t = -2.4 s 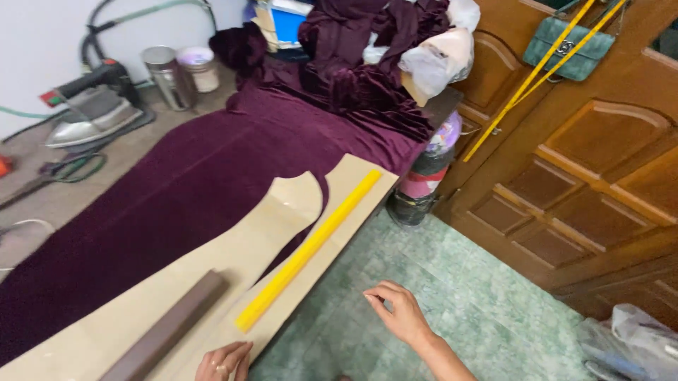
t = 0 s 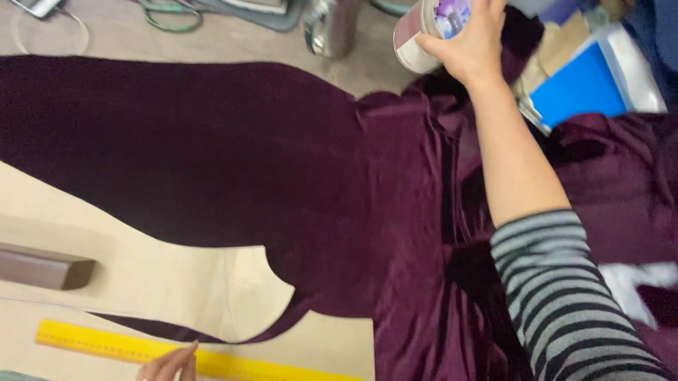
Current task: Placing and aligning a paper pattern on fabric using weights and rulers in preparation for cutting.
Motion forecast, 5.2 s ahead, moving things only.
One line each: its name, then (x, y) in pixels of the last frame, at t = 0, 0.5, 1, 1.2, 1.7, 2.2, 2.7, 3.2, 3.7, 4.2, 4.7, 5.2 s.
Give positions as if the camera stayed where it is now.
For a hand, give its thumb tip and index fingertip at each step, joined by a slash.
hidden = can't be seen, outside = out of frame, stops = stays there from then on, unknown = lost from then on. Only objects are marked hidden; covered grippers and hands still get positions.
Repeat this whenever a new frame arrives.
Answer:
round plastic tub with perforated chalk tray: (432, 32) (461, 246) (434, 267) (436, 266) (428, 254) stops
small grey razor blade: hidden hidden hidden (451, 272) hidden hidden hidden hidden (484, 247) (475, 257) (461, 254) (456, 258)
small white chalk piece: hidden hidden hidden hidden hidden hidden hidden hidden (446, 254) (456, 269) (443, 253) (442, 251)
left hand: (190, 353)/(195, 342) (273, 340)/(281, 323) (307, 346)/(316, 331) (327, 332)/(335, 318) (416, 244)/(417, 240) (415, 241)/(421, 232) (414, 239)/(416, 234) (411, 240)/(413, 235) (444, 257)/(441, 252) (453, 270)/(453, 258) (432, 261)/(439, 254) (433, 258)/(433, 253)
right hand: (420, 40)/outside (435, 273)/(481, 206) (412, 300)/(447, 238) (433, 292)/(462, 241) (448, 270)/(453, 259) (445, 268)/(450, 260) (438, 262)/(443, 256) (443, 260)/(449, 257) (485, 250)/(494, 248) (479, 255)/(484, 252) (468, 259)/(472, 250) (477, 256)/(474, 245)

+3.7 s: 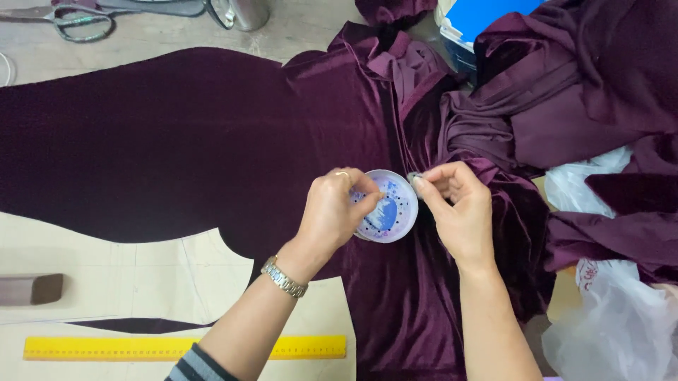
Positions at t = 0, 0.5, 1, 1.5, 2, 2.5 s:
small grey razor blade: (414, 179) (408, 192) (396, 192) (390, 197) hidden hidden
small white chalk piece: (379, 196) (384, 206) (380, 196) (378, 194) (282, 244) (165, 305)
left hand: (379, 199)/(374, 194) (380, 206)/(382, 196) (372, 207)/(377, 198) (370, 203)/(371, 198) (350, 215)/(333, 237) outside
right hand: (416, 182)/(425, 178) (411, 188)/(417, 185) (404, 196)/(407, 186) (409, 189)/(404, 180) (384, 207)/(386, 180) (171, 307)/(166, 305)

